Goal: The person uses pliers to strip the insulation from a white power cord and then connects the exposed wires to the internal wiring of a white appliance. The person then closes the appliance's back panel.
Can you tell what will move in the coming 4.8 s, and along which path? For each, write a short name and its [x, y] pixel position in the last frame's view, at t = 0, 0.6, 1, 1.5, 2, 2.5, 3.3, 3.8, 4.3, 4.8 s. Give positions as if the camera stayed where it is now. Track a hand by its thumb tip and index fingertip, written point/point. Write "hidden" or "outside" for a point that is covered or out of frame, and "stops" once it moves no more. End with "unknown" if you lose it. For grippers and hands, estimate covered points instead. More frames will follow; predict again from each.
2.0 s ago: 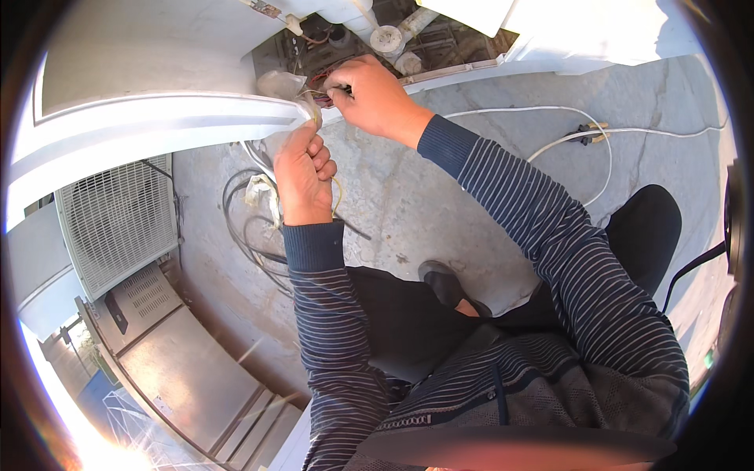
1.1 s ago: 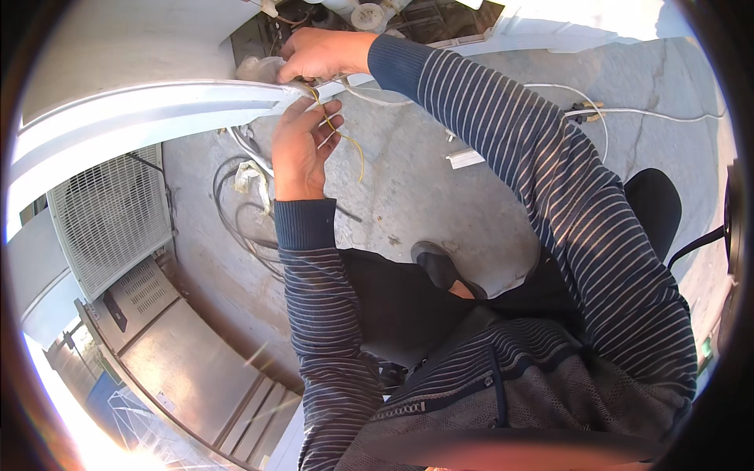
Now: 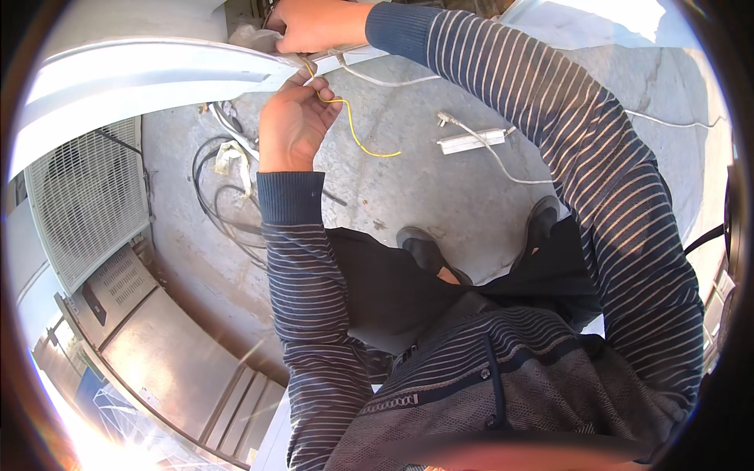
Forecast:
bundle of colored wires with white connector: [313, 82] [303, 77] [288, 76] [304, 68] [294, 72] [311, 60] [315, 58] [326, 77] [308, 87] [304, 86]
clear plastic bag: [252, 39] [252, 39] [252, 39] [252, 39] [258, 36] [266, 37] [322, 58] [363, 120] [313, 149] [310, 172]
small metal cutting tool: hidden hidden hidden [302, 50] [300, 26] hidden hidden [436, 117] [369, 90] [348, 108]
left hand: [310, 82]/[315, 69] [297, 86]/[305, 75] [286, 99]/[291, 90] [311, 86]/[317, 76] [300, 102]/[307, 89] [326, 94]/[325, 72] [304, 83]/[313, 75] [346, 96]/[344, 84] [316, 125]/[316, 106] [305, 140]/[309, 123]
right hand: [277, 45]/[281, 41] [271, 56]/[281, 51] [286, 56]/[286, 55] [281, 49]/[289, 53] [279, 35]/[290, 33] [237, 26]/[242, 31] [329, 47]/[327, 33] [428, 127]/[424, 112] [351, 98]/[357, 91] [342, 118]/[352, 119]

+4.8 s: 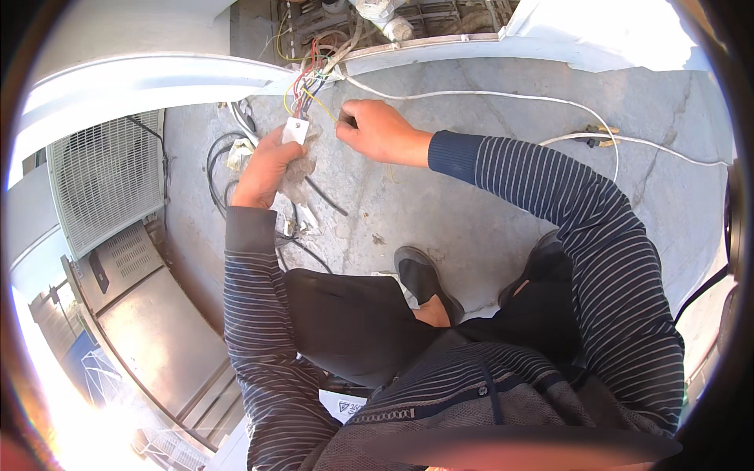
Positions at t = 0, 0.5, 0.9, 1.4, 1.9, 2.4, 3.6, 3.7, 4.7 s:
bundle of colored wires with white connector: [306, 94] [321, 93] [323, 99] [326, 97] [329, 95] [319, 97] [320, 99] [325, 92] [326, 95]
clear plastic bag: [295, 183] [390, 249] stops
small metal cutting tool: [349, 120] [368, 118] [382, 91] [389, 97] [393, 112] [387, 88] [338, 105] [344, 98] hidden
left hand: [302, 149]/[311, 131] [337, 135]/[297, 134] [299, 127]/[313, 114] [302, 126]/[319, 112] [313, 112]/[321, 118] [312, 114]/[319, 106] [326, 135]/[320, 107] [329, 133]/[323, 106] [327, 135]/[321, 94]
right hand: [341, 129]/[352, 131] [368, 131]/[375, 126] [381, 104]/[388, 97] [388, 108]/[394, 101] [391, 125]/[399, 117] [377, 96]/[387, 90] [336, 112]/[330, 108] [336, 106]/[332, 104] [340, 99]/[337, 110]

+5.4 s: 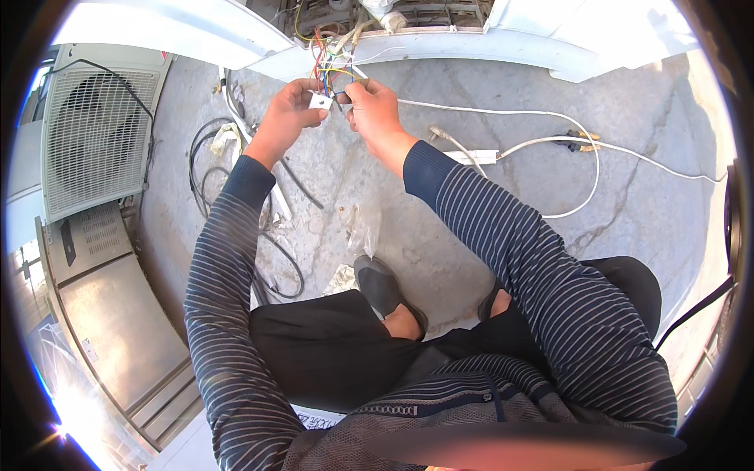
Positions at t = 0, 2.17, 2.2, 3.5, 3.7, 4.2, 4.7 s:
right hand: [348, 89]/[347, 93] [334, 89]/[336, 87] [335, 88]/[337, 87] [323, 87]/[326, 86] [332, 82]/[330, 81] [344, 91]/[341, 94] [330, 97]/[333, 107]

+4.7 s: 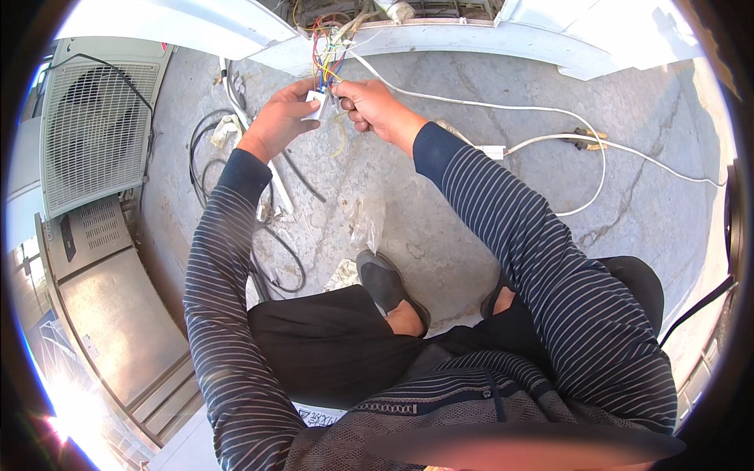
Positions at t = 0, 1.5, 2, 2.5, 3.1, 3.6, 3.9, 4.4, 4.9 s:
bundle of colored wires with white connector: [324, 75] [334, 76] [333, 72] [331, 68] [335, 75] [347, 65] [357, 67] [337, 79] [343, 77]
small metal cutting tool: hidden [366, 98] [361, 101] [349, 103] [344, 123] [373, 116] [426, 143] [402, 196] hidden
left hand: [317, 104]/[325, 83] [333, 111]/[337, 86] [335, 108]/[335, 85] [328, 86]/[336, 74] [335, 102]/[339, 94] [355, 91]/[353, 88] [365, 82]/[371, 87] [342, 104]/[343, 102] [357, 90]/[323, 60]
right hand: [333, 90]/[336, 100] [355, 96]/[363, 96] [352, 102]/[358, 102] [339, 106]/[344, 104] [333, 124]/[337, 119] [362, 123]/[367, 123] [417, 150]/[422, 155] [396, 203]/[409, 202] [409, 228]/[426, 224]

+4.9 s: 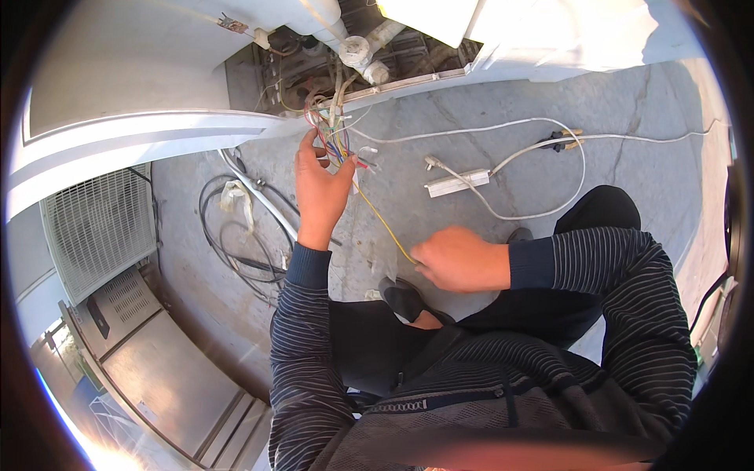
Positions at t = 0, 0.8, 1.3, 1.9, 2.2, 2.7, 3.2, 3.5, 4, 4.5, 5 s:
bundle of colored wires with white connector: [339, 153] [348, 153] [357, 145] [358, 164] [366, 167] [331, 140] [309, 158] [319, 162] [330, 169] [337, 188] [353, 162]
small metal cutting tool: hidden hidden hidden hidden hidden hidden hidden [375, 136] [379, 144] [382, 150] hidden
left hand: [354, 159]/[316, 135] [332, 143]/[329, 132] [356, 160]/[351, 155] [384, 202]/[389, 197] [373, 191]/[371, 186] [320, 163]/[325, 161] [259, 178]/[267, 169] [297, 182]/[321, 184] [345, 177]/[337, 215] [452, 242]/[429, 245] [409, 242]/[410, 235]
right hand: [421, 271]/[433, 264] [424, 267]/[429, 259] [441, 279]/[441, 273] [471, 257]/[473, 249] [470, 133]/[460, 172] [355, 155]/[364, 169] [403, 146]/[406, 163] [353, 147]/[371, 140] [377, 160]/[389, 160] [378, 164]/[386, 138] unknown

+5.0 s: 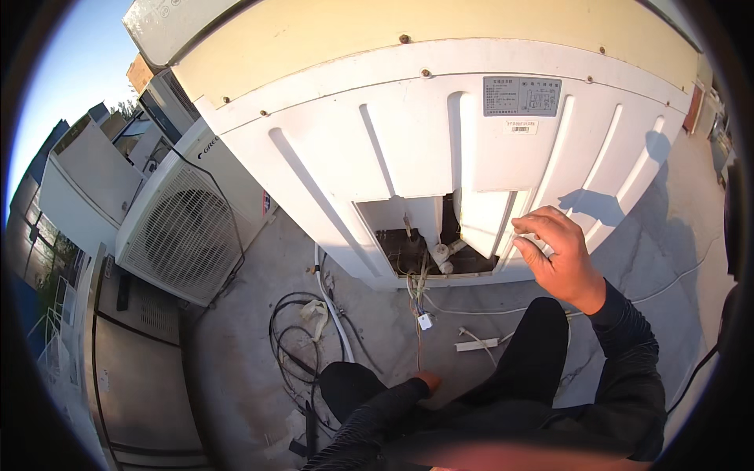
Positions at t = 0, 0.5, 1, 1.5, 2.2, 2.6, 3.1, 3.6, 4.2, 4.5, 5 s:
white washing machine with cream top: [436, 135] [436, 135] [408, 114] [434, 125] [479, 122] [474, 124] [427, 136] [386, 191] [335, 242] [331, 250] [317, 262]
left hand: [430, 387]/[432, 384] [448, 380]/[450, 360] [171, 93]/[146, 81] [168, 36]/[170, 23] [169, 51]/[173, 45] [167, 63]/[170, 55] [102, 102]/[120, 83] [79, 139]/[85, 113] [85, 135]/[82, 115] [85, 133]/[82, 113] [81, 143]/[83, 116]

